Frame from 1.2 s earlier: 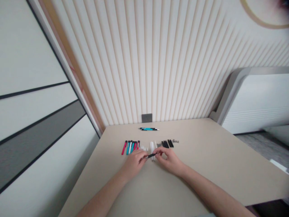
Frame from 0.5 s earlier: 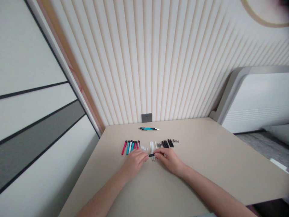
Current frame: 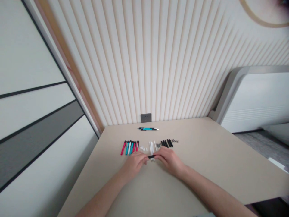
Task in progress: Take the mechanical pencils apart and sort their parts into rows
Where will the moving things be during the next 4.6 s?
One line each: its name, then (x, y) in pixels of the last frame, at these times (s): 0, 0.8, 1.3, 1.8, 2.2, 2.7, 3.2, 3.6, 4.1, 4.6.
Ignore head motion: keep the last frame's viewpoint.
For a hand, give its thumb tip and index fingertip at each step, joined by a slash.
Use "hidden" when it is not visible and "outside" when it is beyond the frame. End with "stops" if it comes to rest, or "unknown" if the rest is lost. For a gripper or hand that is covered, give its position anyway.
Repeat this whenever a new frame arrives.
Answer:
black pencil grip section: (152, 157) (152, 155) (152, 155) (170, 136) (170, 139) (153, 133) (153, 133) (148, 133) (168, 140) (173, 142)
right hand: (156, 157)/(153, 158) (154, 158)/(153, 153) (155, 158)/(152, 156) (172, 138)/(169, 134) (170, 141)/(167, 135) (169, 141)/(167, 140) (156, 130)/(152, 130) (152, 131)/(151, 132) (171, 141)/(169, 139) (174, 142)/(168, 142)

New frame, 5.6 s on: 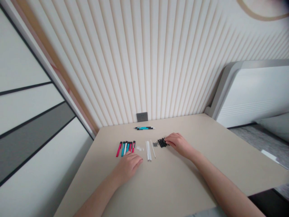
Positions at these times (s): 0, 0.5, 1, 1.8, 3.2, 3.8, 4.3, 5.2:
left hand: (141, 160)/(141, 165) (142, 160)/(141, 165) (142, 161)/(141, 165) (142, 161)/(141, 165) (142, 161)/(141, 166) (142, 161)/(141, 165) (142, 161)/(142, 165) (148, 164)/(144, 173)
right hand: (167, 142)/(164, 142) (167, 141)/(166, 142) (167, 145)/(165, 144) (170, 145)/(168, 143) (169, 145)/(165, 141) (169, 144)/(166, 140) (170, 144)/(166, 143) (149, 168)/(146, 165)

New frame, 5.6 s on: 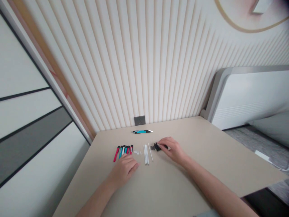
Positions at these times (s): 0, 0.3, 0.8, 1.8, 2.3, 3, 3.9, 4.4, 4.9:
right hand: (160, 147)/(158, 145) (176, 133)/(174, 132) (174, 140)/(172, 140) (174, 140)/(171, 136) (173, 140)/(171, 139) (173, 140)/(171, 139) (175, 139)/(173, 137) (156, 133)/(153, 131) (152, 133)/(153, 134)

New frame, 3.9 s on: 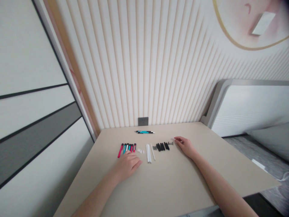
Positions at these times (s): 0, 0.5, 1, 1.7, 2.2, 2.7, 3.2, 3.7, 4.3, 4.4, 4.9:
turquoise mechanical pencil body: (144, 133) (144, 133) (146, 133) (145, 141) (148, 151) stops
small silver cone tip: hidden hidden hidden hidden hidden hidden hidden (159, 149) (170, 136) (173, 136) (170, 138)
left hand: (141, 161)/(136, 167) (141, 161)/(136, 167) (141, 161)/(136, 167) (135, 151)/(136, 142) (139, 155)/(141, 153) stops
right hand: (177, 141)/(174, 139) (159, 134)/(156, 132) (155, 134)/(155, 135) (155, 140)/(152, 140) (160, 150)/(157, 150) (161, 150)/(161, 157) (162, 147)/(159, 152) (161, 150)/(159, 152) (171, 138)/(169, 138) (174, 136)/(171, 136) (171, 138)/(169, 138)

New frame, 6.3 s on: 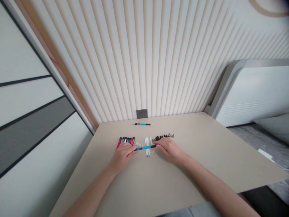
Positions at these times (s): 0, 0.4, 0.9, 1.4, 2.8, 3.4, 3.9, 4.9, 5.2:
turquoise mechanical pencil body: (146, 148) (146, 149) (146, 148) (147, 148) (146, 151) (132, 138) (140, 147) (145, 150) (141, 146)
black grip with white inner tube: hidden hidden hidden hidden hidden (157, 156) (155, 162) stops
left hand: (137, 152)/(140, 147) (138, 153)/(141, 149) (136, 152)/(140, 148) (137, 152)/(140, 148) (138, 154)/(141, 150) (129, 143)/(131, 141) (136, 150)/(137, 148) (140, 151)/(141, 149) (136, 148)/(138, 144)
right hand: (158, 147)/(153, 146) (157, 147)/(158, 152) (155, 148)/(153, 144) (156, 149)/(154, 147) (154, 153)/(150, 151) (157, 158)/(155, 159) (154, 154)/(153, 155) (151, 152)/(149, 153) (152, 150)/(152, 153)

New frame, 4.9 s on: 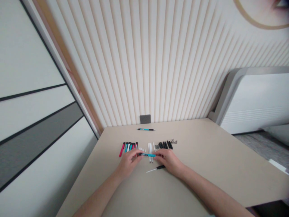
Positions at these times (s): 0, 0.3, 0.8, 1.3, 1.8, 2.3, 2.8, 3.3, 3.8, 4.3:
turquoise mechanical pencil body: (148, 155) (145, 150) (115, 139) (117, 146) (119, 144) hidden hidden hidden hidden (120, 150)
black grip with white inner tube: (158, 168) (158, 168) (158, 168) (158, 168) (158, 168) (158, 168) (158, 169) (160, 166) (158, 162) (157, 158)
left hand: (143, 156)/(144, 154) (140, 153)/(142, 149) (113, 139)/(113, 136) (116, 142)/(116, 137) (120, 145)/(122, 140) (121, 145)/(124, 141) (122, 145)/(124, 143) (121, 144)/(124, 143) (125, 143)/(128, 140) (145, 158)/(145, 159)
right hand: (155, 158)/(152, 159) (155, 155)/(155, 159) (158, 155)/(154, 155) (150, 151)/(151, 151) (148, 149)/(151, 149) (149, 150)/(152, 151) (158, 173)/(156, 171) (159, 168)/(157, 169) (159, 164)/(157, 166) (158, 161)/(155, 161)

